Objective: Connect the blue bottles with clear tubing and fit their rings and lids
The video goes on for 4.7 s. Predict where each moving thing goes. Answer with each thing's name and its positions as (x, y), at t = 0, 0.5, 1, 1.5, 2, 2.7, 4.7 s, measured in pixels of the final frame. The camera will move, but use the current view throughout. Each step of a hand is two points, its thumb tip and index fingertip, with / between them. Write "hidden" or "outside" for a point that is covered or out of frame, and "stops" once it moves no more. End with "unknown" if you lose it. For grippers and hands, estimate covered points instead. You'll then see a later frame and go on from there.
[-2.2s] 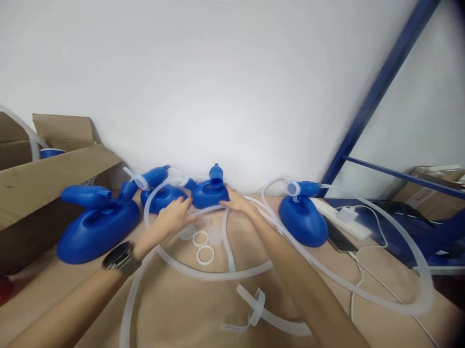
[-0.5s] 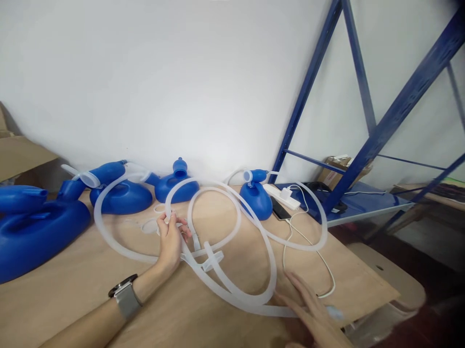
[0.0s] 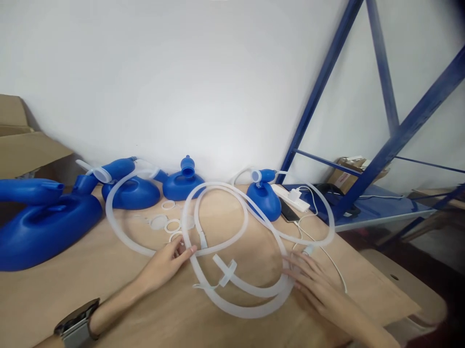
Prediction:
clear tube with connector: (225, 187) (200, 196) stops
clear corrugated tube: (207, 251) (195, 254) (196, 276) (195, 285) (196, 285) (195, 286) (185, 286)
left hand: (197, 244)/(190, 252) (165, 258)/(168, 258) (144, 267)/(151, 270) (170, 177)/(172, 174) (170, 180)/(169, 176) (173, 178)/(171, 175) (164, 155)/(162, 156)
right hand: (297, 282)/(278, 272) (243, 266)/(235, 248) (239, 270)/(239, 273) (232, 264)/(235, 268) (233, 261)/(236, 268) (232, 258)/(236, 267) (185, 188)/(197, 174)

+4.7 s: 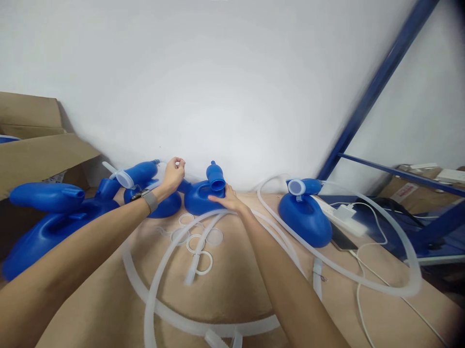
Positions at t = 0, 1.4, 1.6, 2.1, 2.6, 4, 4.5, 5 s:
clear tube with connector: (225, 213) (225, 213) (225, 213) (225, 213) (247, 219) (243, 214) (238, 215) (238, 215)
clear corrugated tube: (211, 330) outside outside outside outside outside (296, 289) (296, 289)
white plastic ring: (202, 262) (202, 262) (202, 262) (202, 262) (201, 264) (174, 239) stops
left hand: (187, 159)/(185, 160) (235, 196)/(245, 192) (264, 215)/(267, 214) (176, 263)/(161, 262) (190, 260)/(192, 238) (193, 266)/(195, 237) (189, 191)/(187, 183) (183, 181)/(176, 183)
right hand: (208, 197)/(220, 181) (315, 322)/(316, 290) (323, 325)/(318, 291) (331, 308)/(322, 280) (305, 310)/(299, 278) (313, 318)/(298, 287) (291, 253)/(287, 238) (183, 199)/(184, 179)

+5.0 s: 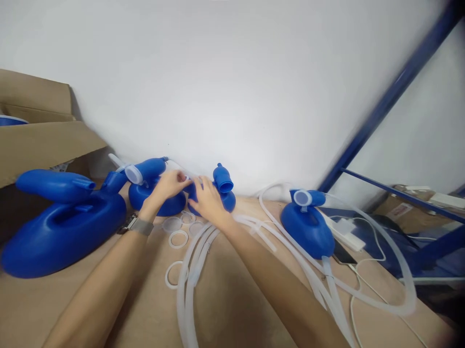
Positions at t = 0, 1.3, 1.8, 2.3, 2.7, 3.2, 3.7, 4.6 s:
right hand: (190, 199)/(193, 178) (188, 200)/(194, 189) stops

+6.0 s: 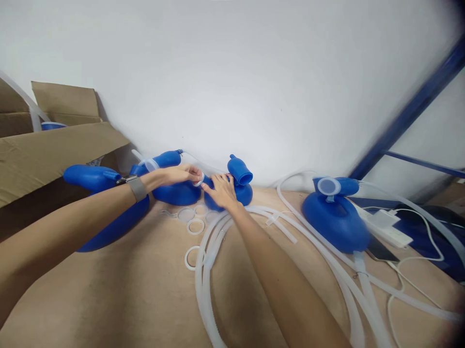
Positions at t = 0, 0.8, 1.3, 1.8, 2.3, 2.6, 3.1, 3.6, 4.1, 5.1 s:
white bottle neck ring: (199, 179) (200, 180) (202, 181) (205, 185) (205, 185) (205, 185) (206, 185) (205, 186) (205, 186) (206, 190)
left hand: (205, 179)/(203, 182) (205, 182)/(198, 185) (205, 185)/(201, 189) (206, 193)/(201, 191) (203, 193)/(200, 192) (200, 195)/(200, 193) stops
right hand: (201, 183)/(208, 182) (207, 178)/(207, 182) (204, 183)/(207, 181) (204, 191)/(207, 183) (203, 192)/(208, 184) (202, 192)/(208, 184) (203, 192)/(208, 185) (204, 191)/(208, 184) (205, 190)/(208, 184) (206, 197)/(208, 187)

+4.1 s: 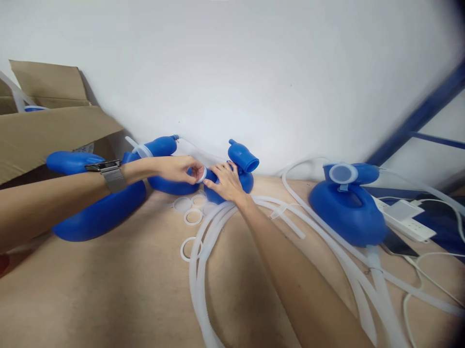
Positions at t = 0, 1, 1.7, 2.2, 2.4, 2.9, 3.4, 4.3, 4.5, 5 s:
white bottle neck ring: (201, 174) (201, 178) (210, 182) stops
left hand: (195, 182)/(196, 182) (196, 183)/(199, 183) (206, 193)/(203, 197) (207, 195)/(205, 197) (208, 194)/(205, 197) (204, 181)/(212, 174) (205, 179)/(207, 183) (214, 182)/(209, 187) stops
right hand: (202, 179)/(205, 173) (203, 186)/(206, 175) (213, 179)/(207, 177) (209, 186)/(207, 177) (208, 187)/(208, 178) (208, 186)/(209, 178) (207, 185)/(208, 179) (209, 184)/(205, 176) stops

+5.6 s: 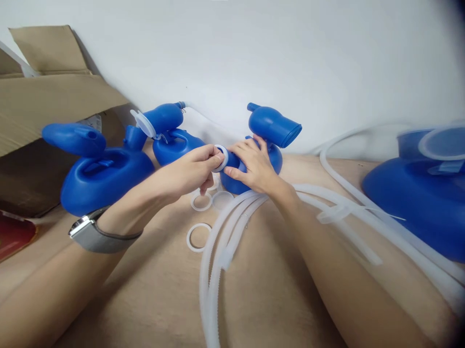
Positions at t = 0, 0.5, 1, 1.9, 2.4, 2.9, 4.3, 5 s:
blue bottle with open spout: (253, 161) (253, 163) (252, 162) (251, 164) (251, 164) (252, 160) (247, 159) (264, 219)
white bottle neck ring: (219, 158) (219, 158) (219, 159) (219, 161) (218, 161) (222, 161) (246, 171) outside
left hand: (226, 155)/(220, 168) (228, 157)/(224, 168) (230, 161)/(221, 168) (233, 159)/(220, 166) (235, 158)/(218, 165) (226, 179)/(229, 179) (222, 188)/(237, 152) (299, 302)/(338, 227)
right hand: (219, 165)/(221, 155) (220, 163)/(222, 156) (219, 165)/(221, 156) (221, 168)/(221, 157) (221, 164)/(220, 156) (225, 166)/(223, 157) (248, 159)/(236, 161) (454, 309)/(364, 279)

